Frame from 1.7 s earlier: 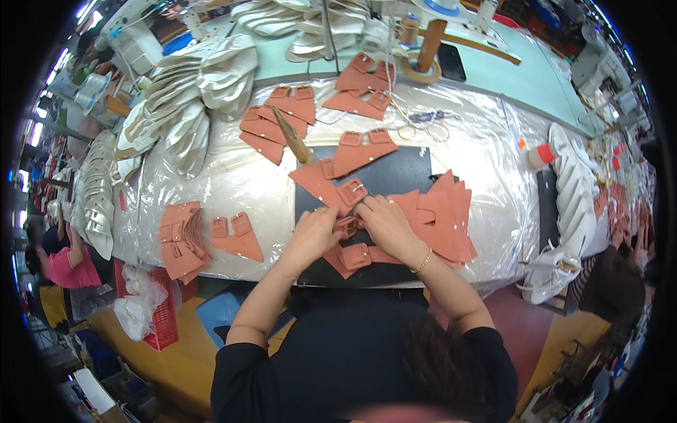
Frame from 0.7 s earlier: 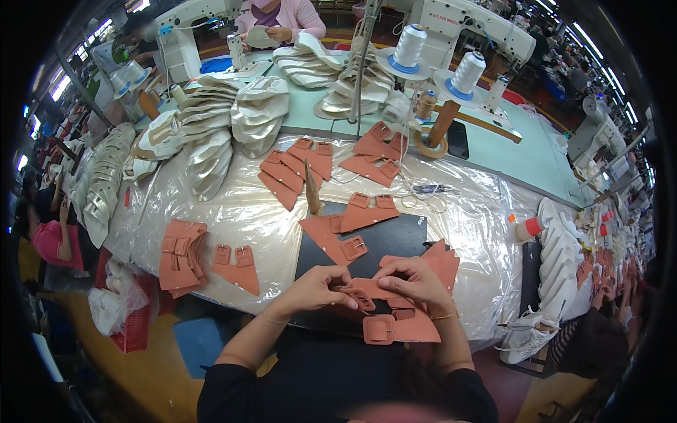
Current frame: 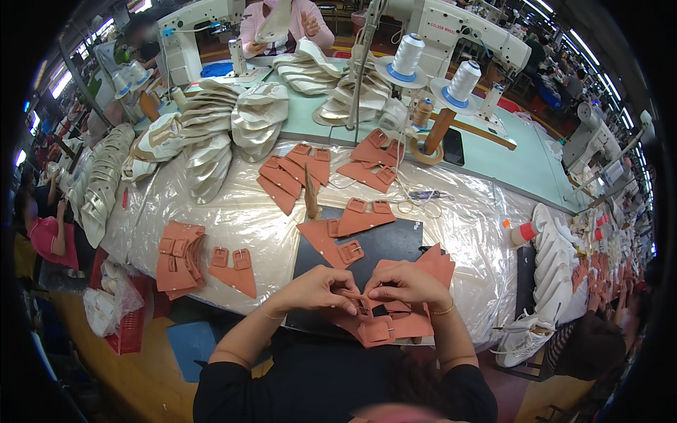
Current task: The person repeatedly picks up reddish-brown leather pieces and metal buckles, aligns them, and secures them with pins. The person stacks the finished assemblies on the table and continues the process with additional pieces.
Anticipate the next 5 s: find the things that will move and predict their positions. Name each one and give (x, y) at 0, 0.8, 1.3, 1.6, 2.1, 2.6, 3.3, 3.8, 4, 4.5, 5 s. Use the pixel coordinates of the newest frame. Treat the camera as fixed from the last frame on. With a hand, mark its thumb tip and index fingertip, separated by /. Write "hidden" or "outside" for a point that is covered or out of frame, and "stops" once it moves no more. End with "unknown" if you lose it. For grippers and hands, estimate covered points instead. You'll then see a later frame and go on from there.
reddish-brown leather strap and buckle assembly: (379, 317) (362, 284) (377, 289) (379, 288) (364, 277) (381, 312) (364, 308) (376, 313) (380, 314) (378, 307) (370, 298)
left hand: (355, 311)/(353, 298) (361, 272)/(359, 251) (375, 273)/(375, 259) (377, 273)/(378, 260) (367, 262)/(364, 250) (369, 305)/(376, 277) (349, 304)/(350, 299) (358, 314)/(362, 310) (360, 314)/(362, 312) (358, 304)/(364, 299) (358, 295)/(361, 288)
right hand: (371, 294)/(367, 290) (371, 266)/(376, 259) (402, 250)/(400, 252) (408, 248)/(402, 254) (372, 271)/(377, 252) (384, 270)/(379, 278) (347, 269)/(348, 278) (368, 285)/(358, 284) (368, 296)/(366, 296) (373, 274)/(362, 275) (367, 283)/(380, 241)

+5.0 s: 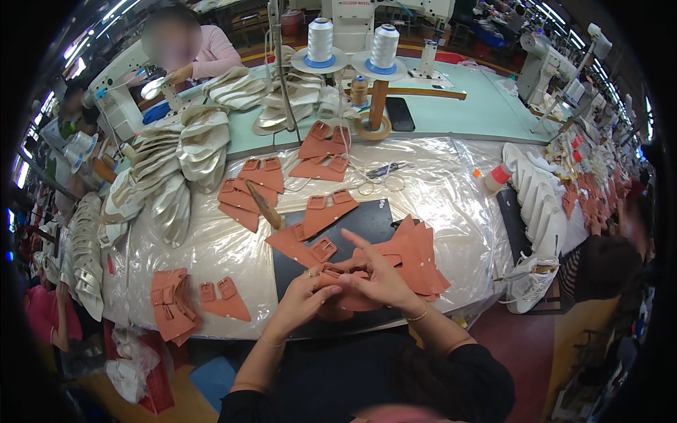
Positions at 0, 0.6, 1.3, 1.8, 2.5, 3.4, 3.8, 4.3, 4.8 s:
reddish-brown leather strap and buckle assembly: (347, 292) (348, 291) (165, 299) (163, 301) (170, 300) stops
reddish-brown leather piece with two buckles: (240, 207) (240, 207) (240, 207) (240, 207) (240, 207) (243, 209) (239, 245) (305, 281) (330, 305)
reddish-brown leather piece with two straps: (408, 255) (408, 255) (408, 255) (408, 255) (408, 255) (404, 256) (403, 257) (399, 258) (379, 263)
left hand: (338, 291)/(340, 283) (343, 292)/(343, 288) (162, 324)/(157, 313) (159, 337)/(151, 324) (233, 274)/(220, 251) (244, 207)/(247, 200) (226, 258)/(231, 242) (323, 305)/(316, 285) (335, 297)/(327, 283)
right hand: (342, 278)/(344, 232) (362, 260)/(363, 259) (381, 239)/(382, 241) (449, 210)/(451, 212) (370, 281)/(368, 264) (367, 277)/(371, 267) (369, 272)/(372, 265) (373, 273)/(374, 268) (361, 264)/(360, 260)

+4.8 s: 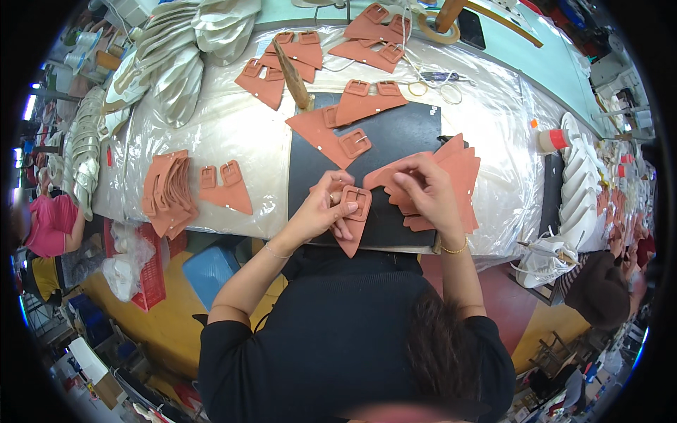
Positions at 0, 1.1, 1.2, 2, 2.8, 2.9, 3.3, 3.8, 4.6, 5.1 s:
reddish-brown leather piece with two buckles: (350, 215) (352, 209) (352, 208) (364, 203) (377, 196) (363, 190) (362, 230) (367, 227) (361, 208) (355, 208)
reddish-brown leather piece with two straps: (418, 178) (381, 149) (378, 147) (394, 149) (368, 160) (349, 154) (330, 191) (321, 190) (358, 177) (358, 175)
left hand: (357, 205)/(351, 184) (363, 196)/(366, 170) (364, 194)/(367, 167) (381, 180)/(379, 168) (329, 173)/(308, 134) (310, 165)/(309, 145) (319, 224)/(334, 198) (341, 229)/(355, 192) (367, 215)/(382, 205) (369, 221)/(382, 204)
right hand: (398, 173)/(398, 168) (368, 200)/(371, 179) (370, 192)/(373, 176) (406, 158)/(407, 156) (371, 198)/(379, 195) (377, 189)/(380, 190) (369, 217)/(379, 214) (382, 195)/(374, 188) (401, 202)/(383, 190) (403, 217)/(393, 204)

